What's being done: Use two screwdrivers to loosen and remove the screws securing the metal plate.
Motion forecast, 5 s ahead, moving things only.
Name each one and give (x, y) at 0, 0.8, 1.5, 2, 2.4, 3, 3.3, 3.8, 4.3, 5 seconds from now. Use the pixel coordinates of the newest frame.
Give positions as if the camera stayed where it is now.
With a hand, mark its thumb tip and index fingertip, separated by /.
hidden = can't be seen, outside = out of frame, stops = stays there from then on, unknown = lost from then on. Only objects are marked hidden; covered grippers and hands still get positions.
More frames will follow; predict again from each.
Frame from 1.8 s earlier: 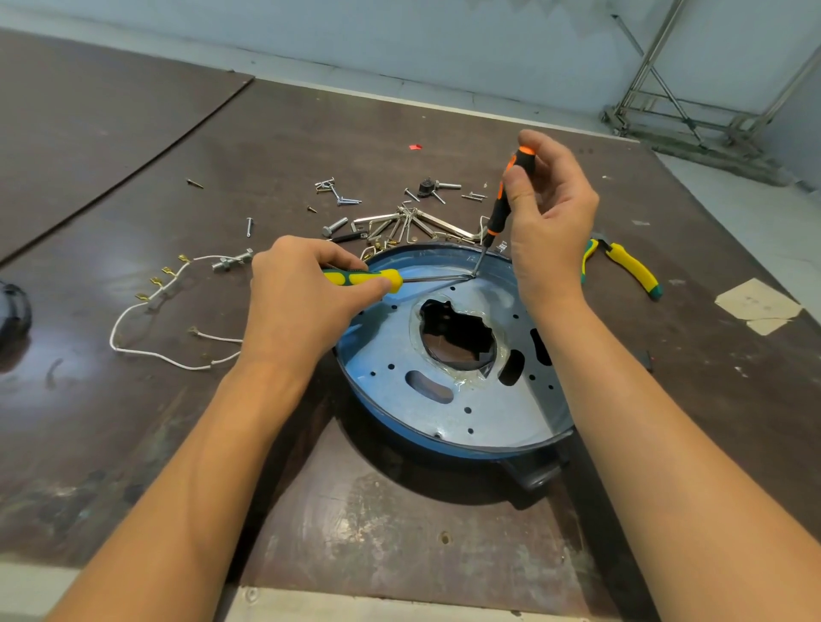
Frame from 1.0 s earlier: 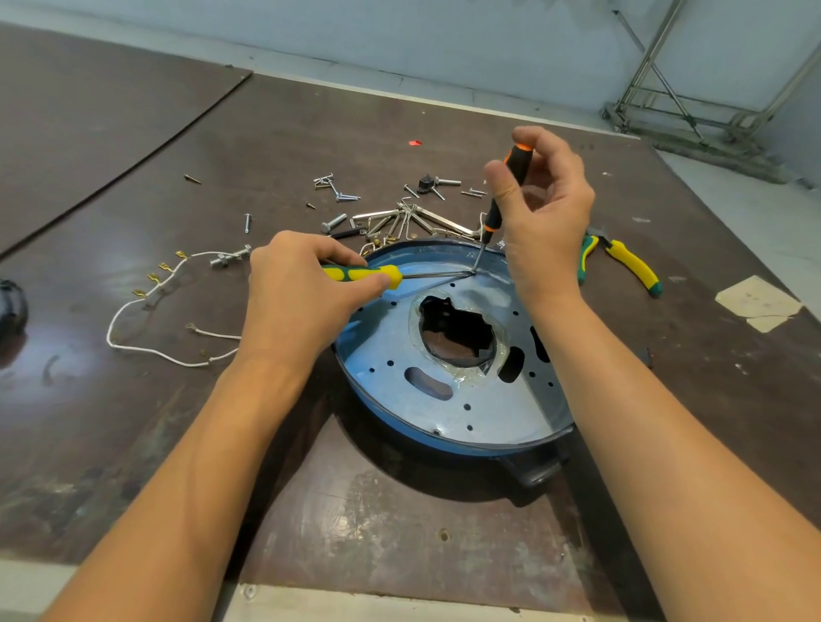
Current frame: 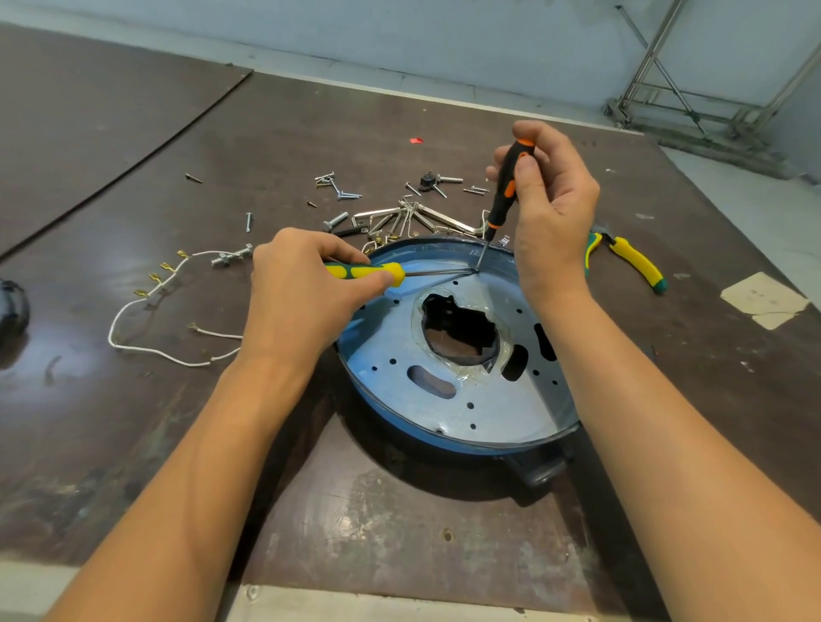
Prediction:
right hand: (522, 168)/(516, 141) (509, 157)/(516, 139) (517, 156)/(522, 143) (537, 166)/(533, 138) (535, 168)/(532, 138) (526, 166)/(531, 139) (521, 164)/(530, 139) (558, 167)/(541, 146) (523, 153)/(532, 135) (529, 156)/(537, 139)

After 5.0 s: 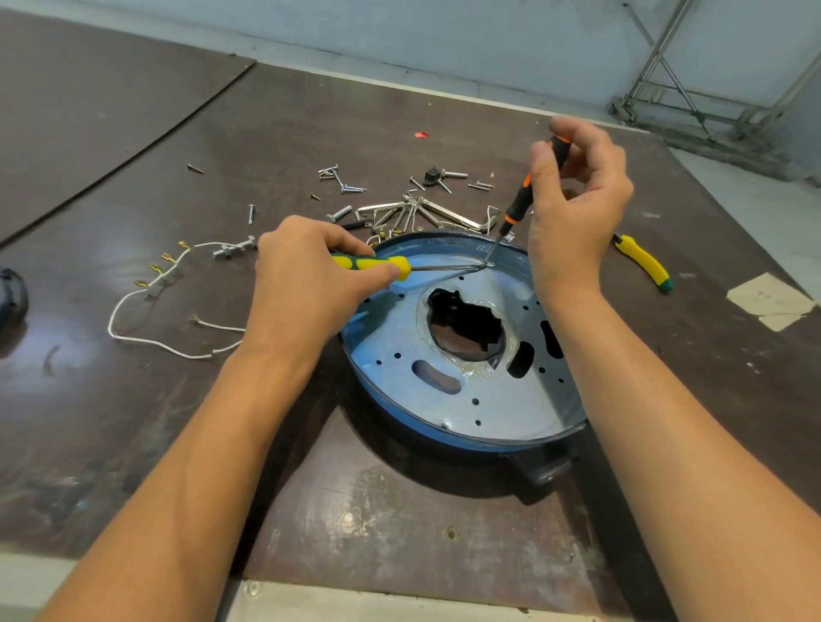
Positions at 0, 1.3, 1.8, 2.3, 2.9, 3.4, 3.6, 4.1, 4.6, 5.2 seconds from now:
right hand: (539, 149)/(548, 132) (547, 151)/(553, 128) (548, 159)/(554, 129) (559, 159)/(559, 128) (555, 153)/(558, 129) (548, 151)/(556, 121) (550, 157)/(555, 128) (546, 154)/(554, 124) stops

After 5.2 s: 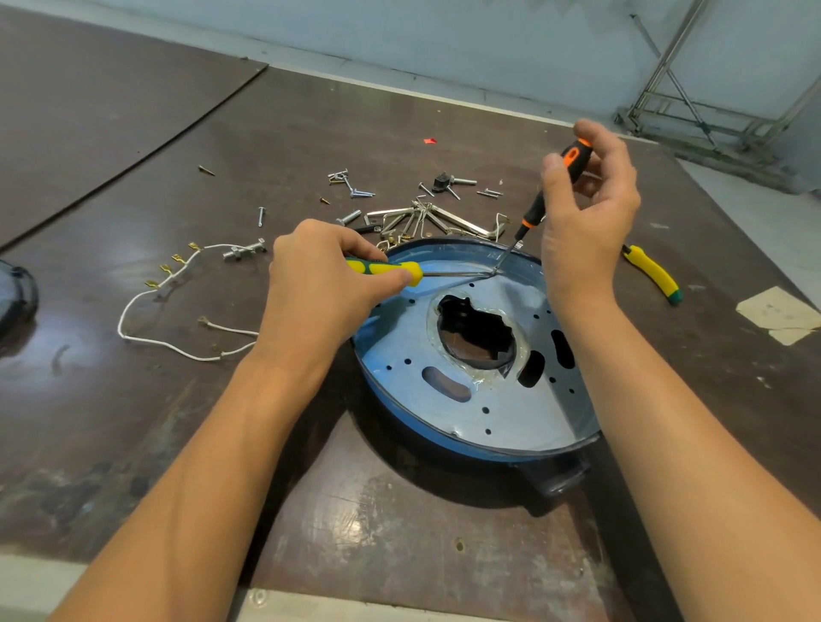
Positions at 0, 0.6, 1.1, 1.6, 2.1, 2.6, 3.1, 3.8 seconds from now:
black and orange screwdriver: (540, 203) (545, 203) (541, 199) (589, 167) (530, 204) (500, 248) (494, 258) (625, 211)
right hand: (555, 163)/(571, 134) (579, 176)/(567, 150) (545, 163)/(563, 136) (562, 162)/(571, 141) (522, 223)/(545, 226) (493, 251)/(510, 260) (502, 260)/(517, 271) (590, 202)/(588, 216)

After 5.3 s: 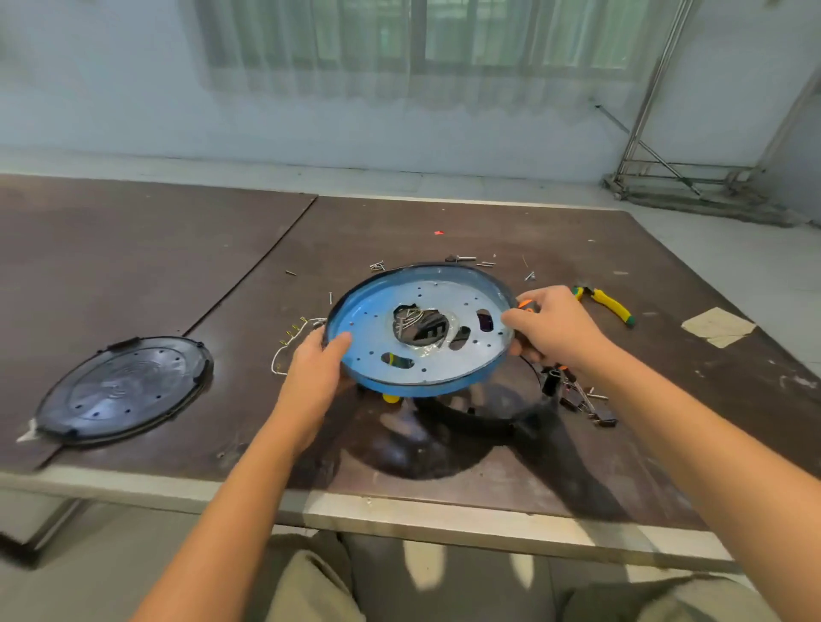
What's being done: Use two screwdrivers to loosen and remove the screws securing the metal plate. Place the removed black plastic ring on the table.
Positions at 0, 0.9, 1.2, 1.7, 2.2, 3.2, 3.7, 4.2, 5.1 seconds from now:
black and orange screwdriver: (527, 305) (463, 385) (501, 335) (568, 324) (594, 334) (626, 367) (569, 388) (512, 428) (575, 414)
round blue metal plate: (421, 330) (287, 374) (287, 375) (276, 377) stops
black plastic ring: (494, 408) (475, 354) (483, 328) (542, 318) (564, 316) (611, 325) (565, 344) (502, 377) (474, 377)
left hand: (340, 333)/(357, 330) (210, 399)/(198, 379) (288, 373)/(301, 351) (426, 374)/(426, 363) (482, 378)/(503, 362) (497, 324)/(517, 320) (448, 327)/(453, 308) (397, 352)/(415, 331) (400, 368)/(405, 335)
right hand: (513, 322)/(513, 334) (447, 403)/(464, 393) (479, 360)/(512, 348) (540, 347)/(568, 348) (568, 353)/(606, 347) (606, 385)/(642, 371) (559, 401)/(582, 393) (509, 435)/(520, 430) (557, 418)/(561, 415)

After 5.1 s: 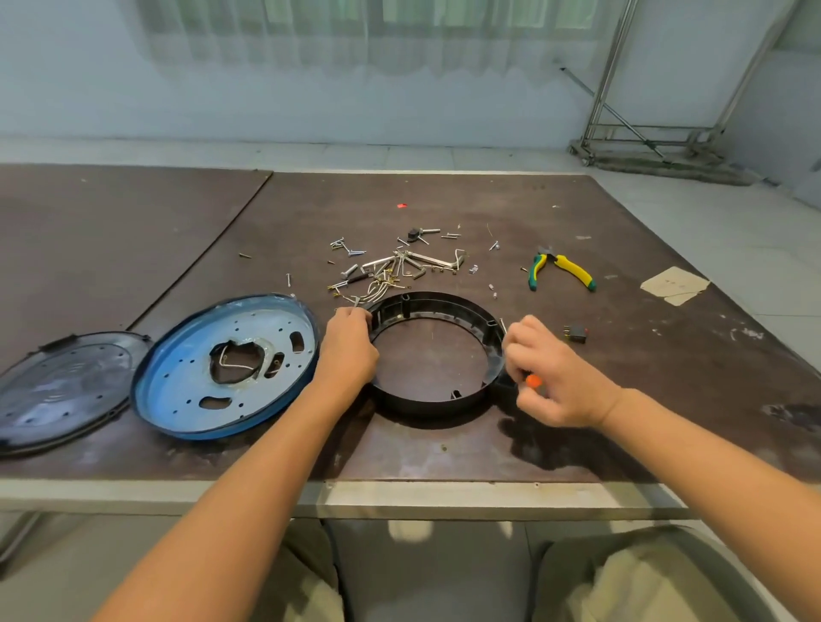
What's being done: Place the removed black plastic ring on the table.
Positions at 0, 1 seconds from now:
right hand: (516, 386)/(519, 383) (519, 389)/(508, 333)

